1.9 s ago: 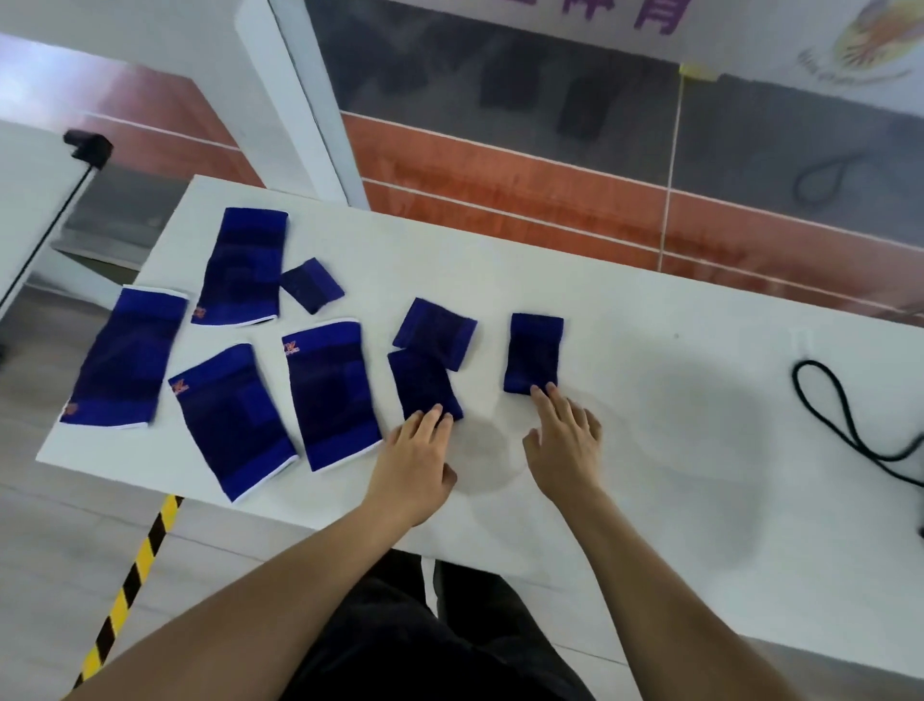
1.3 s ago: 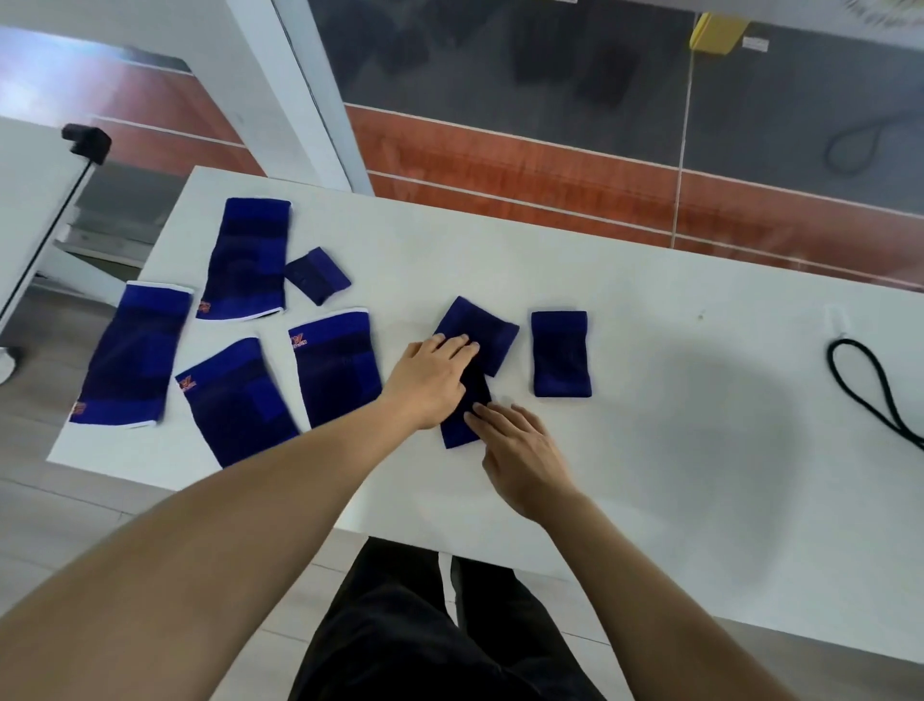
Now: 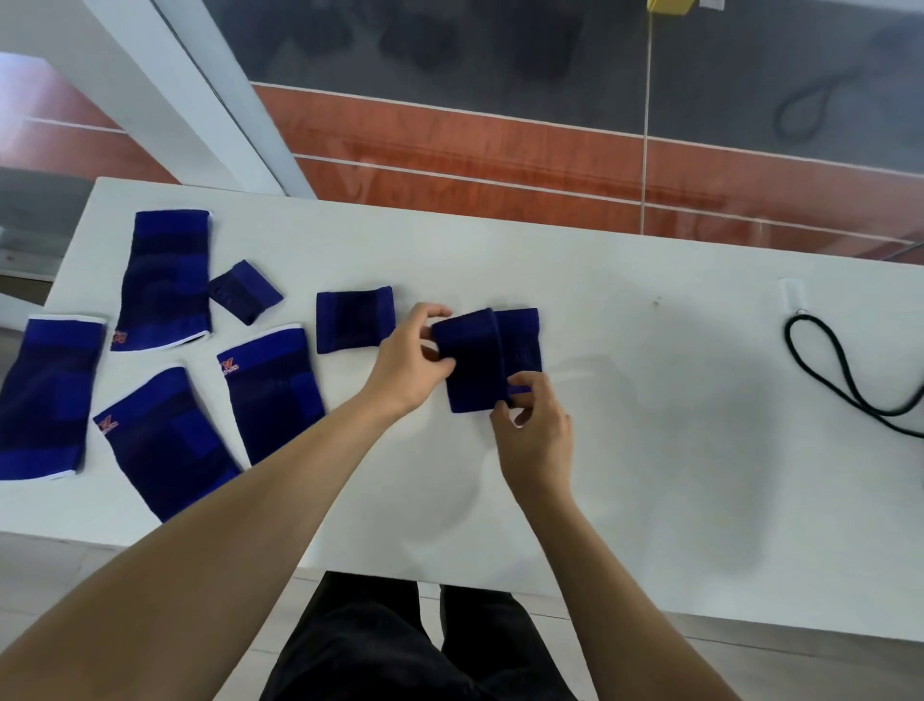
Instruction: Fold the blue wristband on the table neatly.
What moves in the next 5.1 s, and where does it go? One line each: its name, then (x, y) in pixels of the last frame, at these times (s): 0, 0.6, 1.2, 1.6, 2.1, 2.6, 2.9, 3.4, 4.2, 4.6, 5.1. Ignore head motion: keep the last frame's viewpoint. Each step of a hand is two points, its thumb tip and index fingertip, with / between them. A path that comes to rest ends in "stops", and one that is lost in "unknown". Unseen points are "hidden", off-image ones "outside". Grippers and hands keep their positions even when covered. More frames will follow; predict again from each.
small blue wristband: (521, 344) hidden hidden (516, 354) (515, 385) (519, 381) (522, 382) (523, 378) (538, 362) (545, 348) (551, 354)
small blue wristband: (472, 360) (514, 352) (517, 354) (517, 351) (520, 373) (520, 378) (523, 380) (524, 379) (539, 362) (545, 348) (551, 354)
small blue wristband: (355, 318) (355, 318) (355, 318) (355, 318) (355, 318) (355, 318) (355, 318) (355, 318) (355, 318) (366, 314) (425, 336)
left hand: (457, 358)/(455, 315) (483, 320)/(486, 310) (496, 311)/(495, 301) (493, 405)/(507, 371) (488, 419)/(500, 386) (500, 376)/(496, 364) (504, 371)/(493, 348) (515, 370)/(498, 360) (505, 363)/(516, 324) (407, 371)/(395, 327) (402, 390)/(410, 358)
right hand: (505, 405)/(511, 386) (547, 383)/(552, 381) (545, 389)/(550, 367) (534, 421)/(534, 373) (534, 419)/(532, 401) (546, 387)/(543, 416) (547, 385)/(545, 413) (552, 392)/(544, 362) (571, 379)/(564, 341) (557, 368)/(560, 328) (450, 391)/(438, 350)

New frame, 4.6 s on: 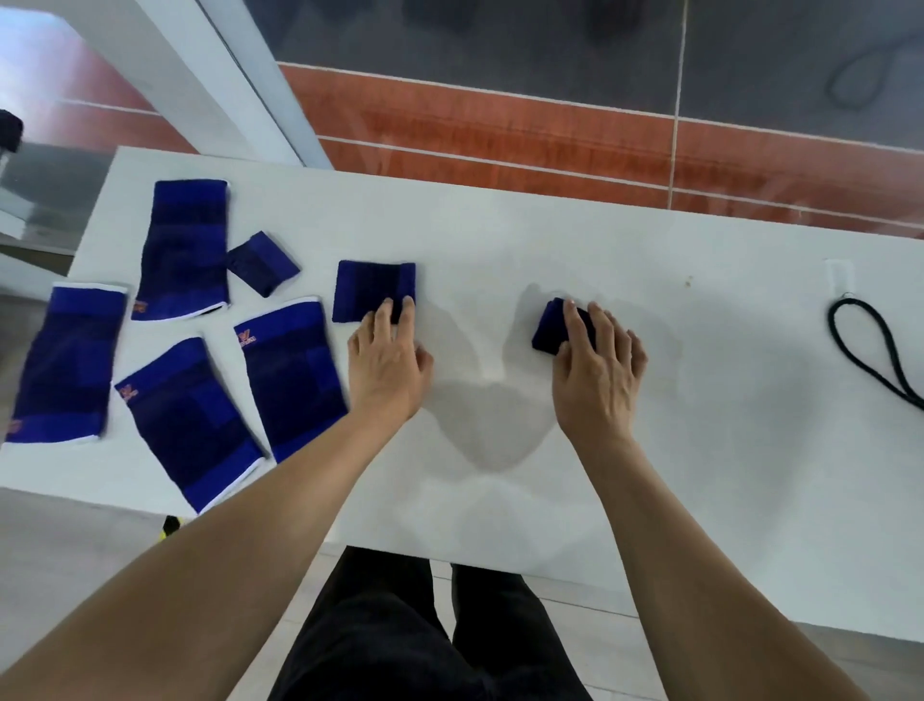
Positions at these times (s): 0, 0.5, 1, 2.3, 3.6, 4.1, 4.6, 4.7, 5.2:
small blue wristband: (374, 289) (433, 312) (458, 315) (492, 327) (492, 327) (492, 327) hidden hidden hidden
small blue wristband: (263, 263) (263, 263) (278, 248) (386, 326) (402, 362) (430, 375) (490, 325) stops
left hand: (416, 348)/(404, 303) (410, 367)/(418, 334) (326, 284)/(307, 256) (366, 364)/(376, 337) (377, 347)/(378, 325) (405, 351)/(411, 336) (470, 298)/(469, 286) (467, 296)/(465, 287) (466, 299)/(468, 294)
right hand: (571, 346)/(575, 304) (459, 369)/(448, 327) (477, 372)/(471, 333) (433, 389)/(421, 348) (433, 397)/(435, 373) (462, 402)/(458, 370) (517, 351)/(519, 336) (513, 353)/(516, 337) (502, 392)/(510, 357)

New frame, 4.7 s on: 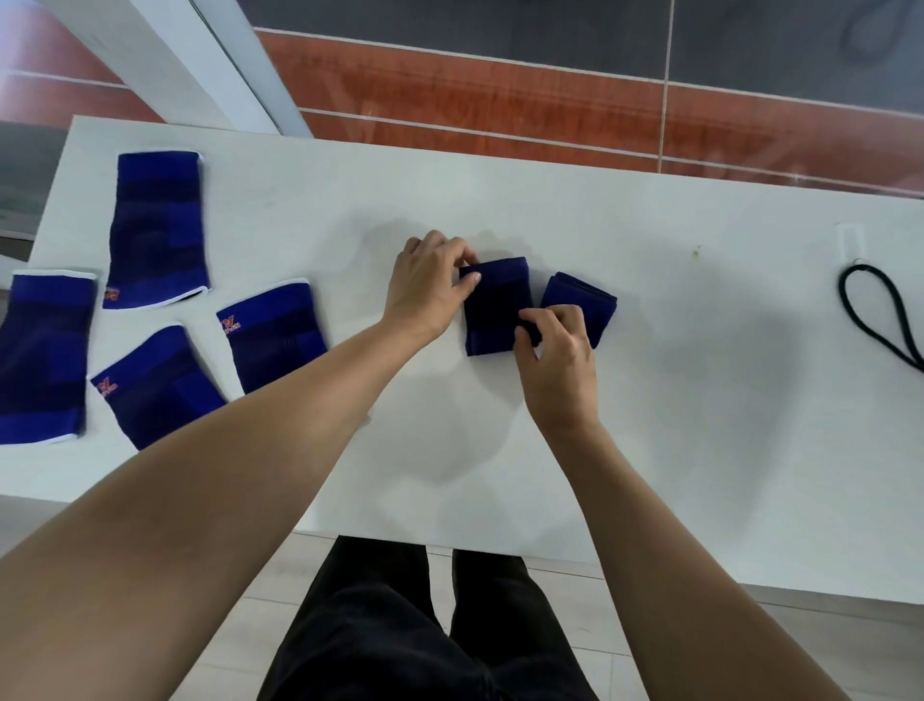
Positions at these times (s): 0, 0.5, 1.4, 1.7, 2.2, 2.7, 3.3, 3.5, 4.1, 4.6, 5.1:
small blue wristband: hidden hidden (492, 334) (483, 344) (482, 347) (483, 348) (488, 302) (498, 289) stops
small blue wristband: (497, 305) (495, 311) (494, 322) (483, 337) (482, 347) (483, 348) (488, 302) (498, 289) stops
long blue white-edged sleeve: (276, 344) (276, 344) (276, 344) (276, 344) (276, 344) (276, 344) (276, 344) (276, 344) (276, 344) (356, 369) (375, 320)
left hand: (473, 274)/(471, 264) (472, 276)/(474, 271) (460, 358)/(466, 338) (462, 358)/(450, 366) (456, 338)/(438, 346) (456, 354)/(468, 324) (458, 305)/(480, 275) (469, 293)/(491, 262) (375, 349)/(375, 312) (348, 454)/(367, 412) (338, 364)/(315, 319)
right hand: (524, 333)/(526, 316) (511, 373)/(520, 336) (503, 379)/(511, 347) (511, 366)/(516, 371) (512, 337)/(518, 363) (512, 351)/(506, 332) (529, 307)/(522, 285) (535, 292)/(528, 273) (513, 314)/(509, 282) (418, 379)/(398, 338) (429, 402)/(417, 369)

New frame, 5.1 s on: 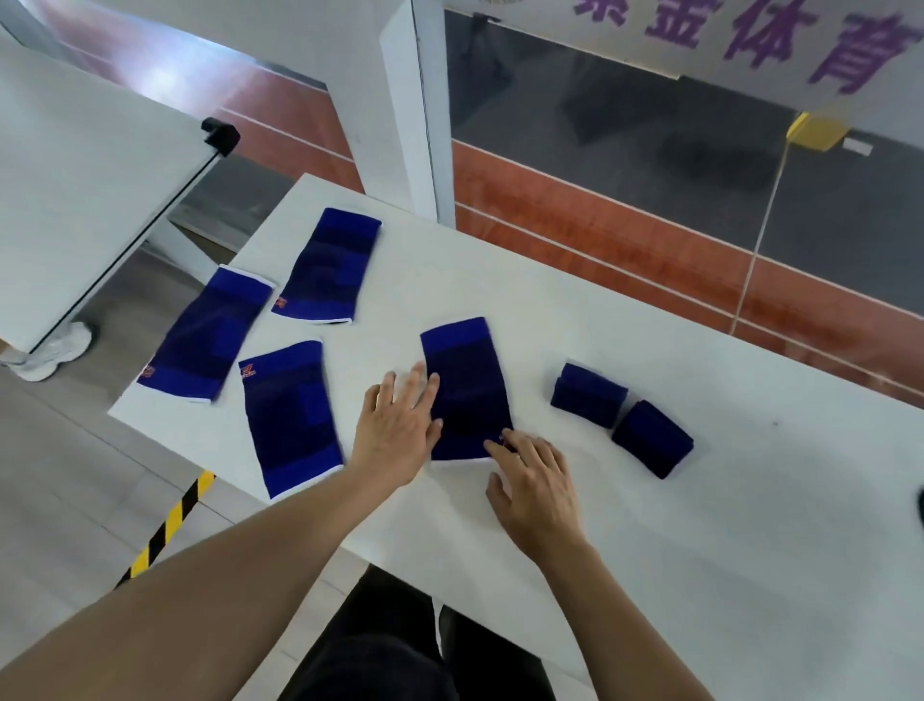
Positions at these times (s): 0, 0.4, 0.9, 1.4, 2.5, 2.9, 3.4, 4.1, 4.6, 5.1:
long blue white-edged sleeve: (466, 389) (483, 385) (507, 380) (507, 380) (507, 380) hidden hidden (471, 389) (465, 415) (459, 435)
long blue white-edged sleeve: (290, 419) (290, 419) (321, 422) (325, 441) (447, 383) (469, 380) (473, 380) (464, 385) (459, 411) (452, 432)
left hand: (434, 417)/(428, 373) (402, 416)/(405, 375) (286, 500)/(323, 458) (265, 453)/(292, 426) (416, 311)/(431, 308) (444, 311)/(447, 310) (444, 315)/(444, 315) (431, 423)/(423, 393) (416, 438)/(425, 422) (399, 457)/(420, 444)
right hand: (499, 477)/(497, 445) (493, 473)/(494, 441) (384, 473)/(380, 434) (370, 481)/(372, 459) (492, 435)/(491, 437) (511, 428)/(512, 430) (513, 430)/(519, 425) (491, 450)/(496, 431) (493, 487)/(497, 433) (493, 478)/(477, 461)

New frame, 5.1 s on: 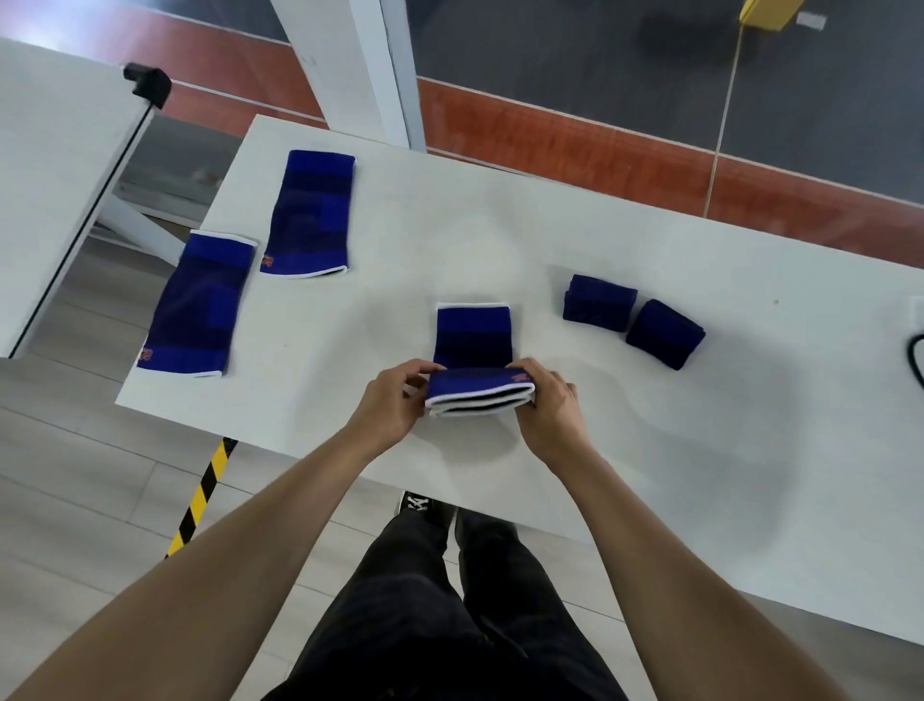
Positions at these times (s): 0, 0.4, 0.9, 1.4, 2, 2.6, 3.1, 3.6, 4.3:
long blue white-edged sleeve: (475, 364) (478, 356) (482, 358) (484, 349) (499, 323) stops
long blue white-edged sleeve: (475, 358) (478, 351) (483, 353) (485, 347) (498, 321) stops
long blue white-edged sleeve: (309, 214) (309, 214) (309, 214) (309, 214) (314, 212) (331, 262) (324, 297) stops
long blue white-edged sleeve: (198, 304) (198, 304) (198, 304) (198, 304) (198, 304) (198, 304) (195, 298) (229, 361) (260, 365)
left hand: (428, 391)/(446, 375) (440, 349)/(434, 384) (458, 349)/(453, 332) (466, 357)/(462, 313) (368, 306)/(350, 260) (338, 380)/(342, 324) (211, 361)/(210, 327) (252, 422)/(267, 389) (184, 309)/(197, 302)
right hand: (523, 393)/(505, 380) (519, 350)/(516, 380) (518, 347)/(517, 370) (502, 364)/(514, 320) (527, 346)/(529, 287) (386, 348)/(379, 305) (363, 376)/(362, 340) (288, 392)/(301, 383) (308, 387)/(312, 383)

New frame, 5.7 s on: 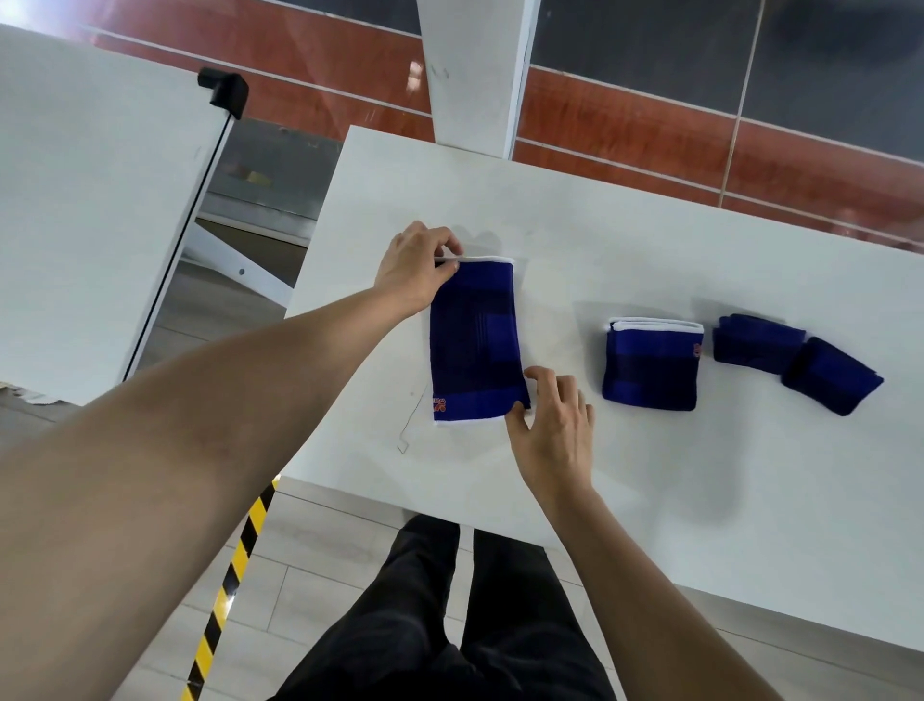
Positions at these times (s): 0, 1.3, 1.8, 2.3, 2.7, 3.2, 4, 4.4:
long blue white-edged sleeve: hidden (480, 382) (488, 416) (493, 412) (492, 412) (498, 407) (511, 424) (562, 420)
long blue white-edged sleeve: (476, 340) (482, 369) (490, 393) (493, 403) (492, 406) (498, 400) (511, 418) (560, 411)
left hand: (452, 262)/(456, 247) (440, 440)/(445, 432) (442, 448)/(452, 437) (456, 396)/(446, 409) (454, 392)/(434, 401) (403, 384)/(393, 384) (472, 416)/(462, 389) (536, 416)/(525, 389)
right hand: (522, 408)/(528, 374) (509, 463)/(506, 421) (518, 432)/(516, 424) (532, 412)/(535, 417) (528, 399)/(545, 405) (548, 401)/(557, 417) (545, 431)/(551, 428) (579, 449)/(596, 435)

